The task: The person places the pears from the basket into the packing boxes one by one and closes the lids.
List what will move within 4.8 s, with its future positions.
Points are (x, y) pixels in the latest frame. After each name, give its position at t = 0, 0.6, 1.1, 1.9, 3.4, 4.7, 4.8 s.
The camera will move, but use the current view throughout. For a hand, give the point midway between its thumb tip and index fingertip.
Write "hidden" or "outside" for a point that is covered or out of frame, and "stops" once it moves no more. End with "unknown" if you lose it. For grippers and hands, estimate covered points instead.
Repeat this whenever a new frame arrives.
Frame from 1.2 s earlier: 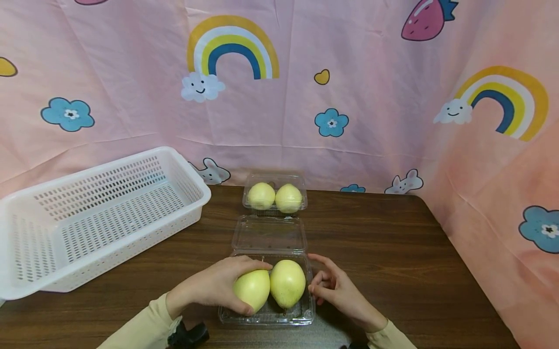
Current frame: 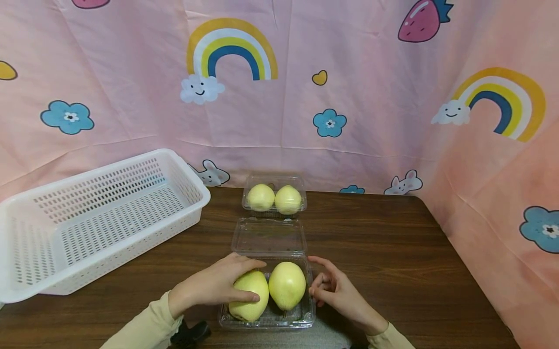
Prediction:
left hand: (255, 281) (235, 253) (222, 248) stops
right hand: (299, 272) (299, 272) (299, 269) (298, 250) (297, 242) stops

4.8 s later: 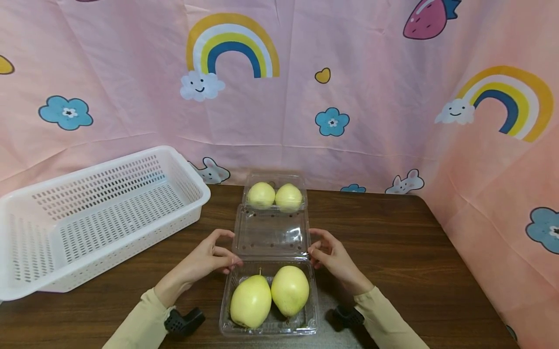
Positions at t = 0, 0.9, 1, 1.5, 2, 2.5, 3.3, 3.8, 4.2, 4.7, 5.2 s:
yellow pear: (251, 302) (254, 285) stops
clear plastic clamshell box: (270, 287) (272, 269) (272, 268) (273, 267) (273, 268) (273, 269) (272, 272) stops
left hand: (227, 246) (229, 235) (230, 233) (230, 232) (226, 235) (222, 240) (219, 246) (220, 253) (221, 257) (220, 259) (223, 267)
right hand: (299, 240) (300, 227) (301, 226) (304, 224) (307, 229) (308, 237) (309, 248) (309, 256) (307, 260) (307, 262) (304, 269)

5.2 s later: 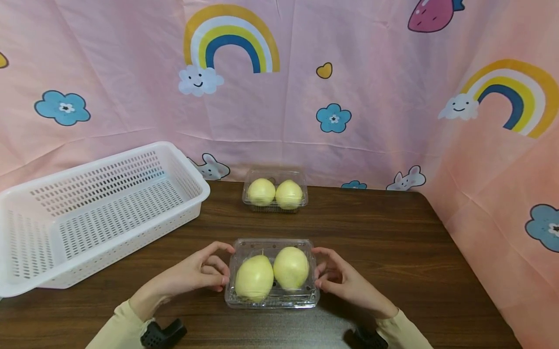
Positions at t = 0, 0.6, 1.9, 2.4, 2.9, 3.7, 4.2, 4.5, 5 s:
yellow pear: (254, 278) (254, 275) (256, 263) (256, 264) (258, 258) stops
clear plastic clamshell box: (273, 273) (273, 271) (275, 258) (275, 259) (275, 253) stops
left hand: (223, 264) (225, 266) (228, 255) (231, 259) (232, 254) stops
right hand: (305, 266) (303, 264) (303, 265) (302, 263) (303, 257) stops

